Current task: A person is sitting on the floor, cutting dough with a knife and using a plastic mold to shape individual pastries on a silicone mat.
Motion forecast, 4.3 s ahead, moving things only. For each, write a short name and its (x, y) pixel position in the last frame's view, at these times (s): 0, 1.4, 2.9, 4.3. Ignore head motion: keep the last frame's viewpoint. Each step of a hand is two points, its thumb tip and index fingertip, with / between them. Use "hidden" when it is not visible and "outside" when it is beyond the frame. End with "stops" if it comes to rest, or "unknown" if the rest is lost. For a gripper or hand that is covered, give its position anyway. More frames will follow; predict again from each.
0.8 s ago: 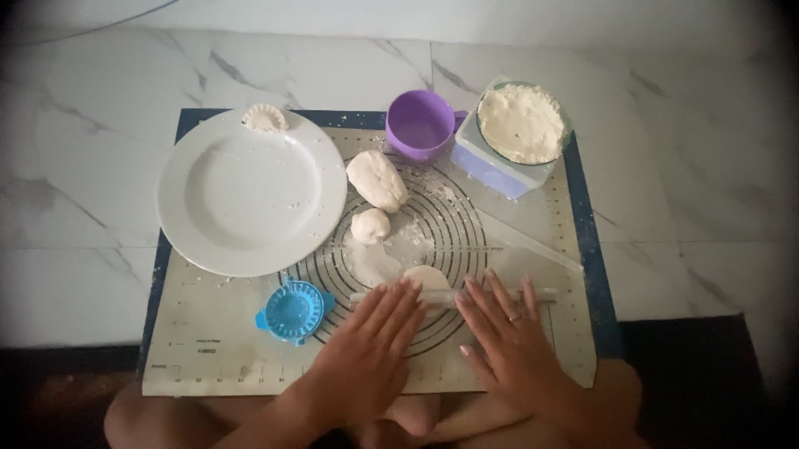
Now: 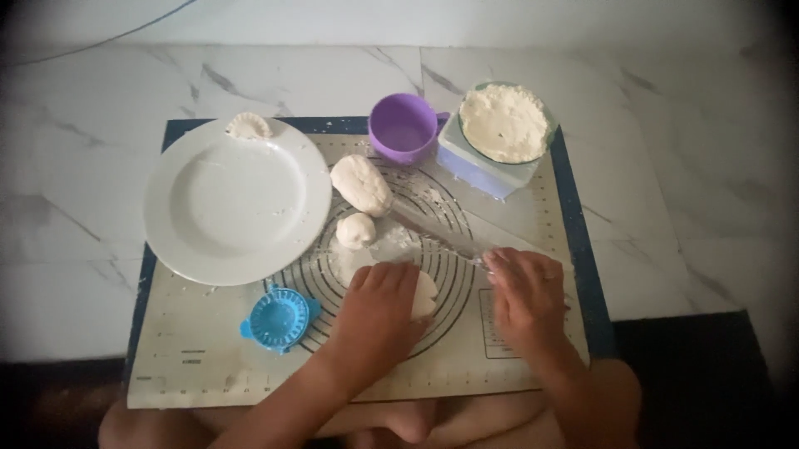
clear rolling pin: (472, 251) (410, 272) (431, 323) (475, 244)
left hand: (427, 323)/(417, 269) (395, 302)/(390, 234) (386, 419)/(394, 343) (414, 304)/(418, 271)
right hand: (497, 275)/(488, 254) (445, 279)/(424, 259) (441, 375)/(431, 331) (492, 265)/(496, 241)

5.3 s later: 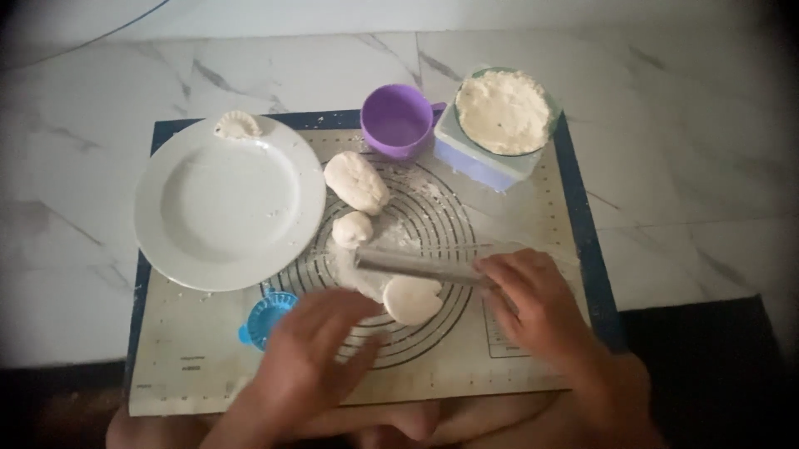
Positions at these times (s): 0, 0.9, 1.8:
clear rolling pin: (449, 272) (431, 275) (433, 321)
left hand: (378, 338)/(375, 308) (398, 321)/(395, 248) (390, 400)/(405, 338)
right hand: (486, 296)/(476, 266) (439, 279)/(431, 242) (455, 342)/(444, 321)

